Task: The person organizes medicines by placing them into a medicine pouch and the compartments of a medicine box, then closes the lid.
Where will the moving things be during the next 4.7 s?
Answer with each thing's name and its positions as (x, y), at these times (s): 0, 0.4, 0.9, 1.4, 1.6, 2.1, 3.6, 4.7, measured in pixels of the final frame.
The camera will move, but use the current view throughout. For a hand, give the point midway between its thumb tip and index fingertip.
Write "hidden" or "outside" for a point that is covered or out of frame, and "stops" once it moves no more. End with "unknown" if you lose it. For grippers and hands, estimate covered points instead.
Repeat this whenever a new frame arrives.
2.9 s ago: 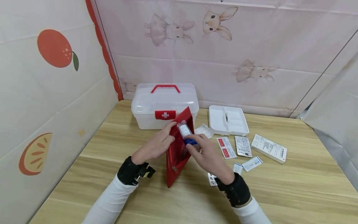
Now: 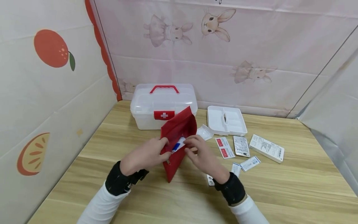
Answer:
red zip pouch: (178, 142) (174, 138) stops
silver blister pack of round pills: (211, 180) (211, 180) (217, 178) (214, 170) (213, 165) (210, 157) (190, 134) (176, 139)
left hand: (168, 152) (160, 143) (156, 139) (157, 139) (157, 139) (157, 140) (160, 141) (160, 142)
right hand: (183, 146) (223, 142) (216, 174) (213, 168) (212, 164) (210, 155) (190, 132) (180, 136)

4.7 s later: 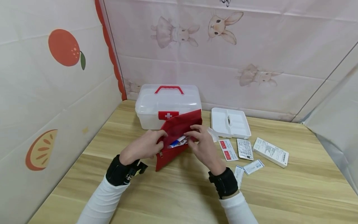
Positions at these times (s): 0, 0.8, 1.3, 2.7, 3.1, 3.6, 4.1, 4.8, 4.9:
right hand: (185, 137) (184, 137) (184, 137) (237, 137) (240, 138) (244, 143) (242, 149) (245, 147) (248, 147)

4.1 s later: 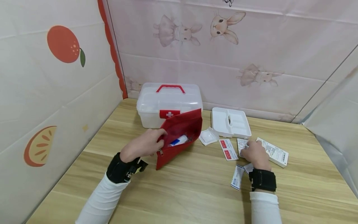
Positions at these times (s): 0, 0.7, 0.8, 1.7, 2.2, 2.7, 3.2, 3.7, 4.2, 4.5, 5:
foil blister pack of green capsules: (243, 147) (243, 147) (244, 148) (244, 148) (243, 145) (243, 144) (240, 131) (216, 122) (185, 133) (184, 138) (185, 139)
red and white wipe packet: (229, 149) (229, 149) (229, 149) (229, 149) (229, 149) (229, 149) (238, 156) (234, 154) stops
right hand: (242, 149) (245, 147) (248, 147) (251, 150) (239, 151) (240, 151) (240, 137) (221, 127) (195, 133) (191, 136) (191, 137)

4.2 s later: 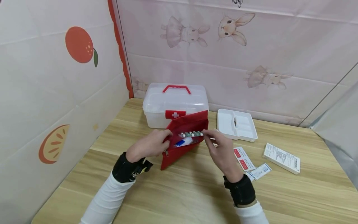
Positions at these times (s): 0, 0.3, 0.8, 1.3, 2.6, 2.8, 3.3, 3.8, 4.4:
small white and blue sachet: (250, 177) (250, 177) (250, 177) (250, 177) (250, 177) (250, 177) (250, 177) (250, 177) (242, 184)
right hand: (201, 135) (197, 137) (196, 138) (198, 138) (209, 134) (212, 138) (232, 159) (239, 186) (237, 184)

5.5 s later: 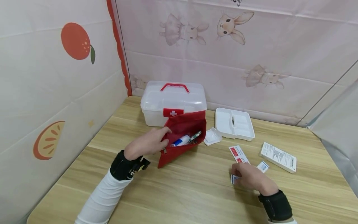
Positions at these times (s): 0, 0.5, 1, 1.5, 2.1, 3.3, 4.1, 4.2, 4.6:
small white and blue sachet: (234, 179) (224, 166) (198, 142) (183, 135) (181, 141) stops
right hand: (230, 179) (219, 164) (198, 143) (182, 134) (182, 137) (219, 143) (238, 164) (243, 168) (257, 180)

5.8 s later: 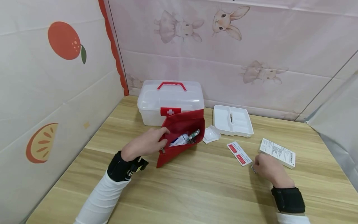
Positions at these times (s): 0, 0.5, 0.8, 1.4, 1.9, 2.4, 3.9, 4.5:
small white and blue sachet: (253, 167) (253, 166) (247, 156) (233, 134) (213, 131) (189, 135) (189, 130) (191, 129)
left hand: (166, 140) (167, 140) (166, 140) (166, 140) (166, 140) (166, 140) (165, 137) (166, 131)
right hand: (253, 168) (251, 169) (250, 165) (239, 141) (221, 134) (196, 138) (188, 134) (159, 152)

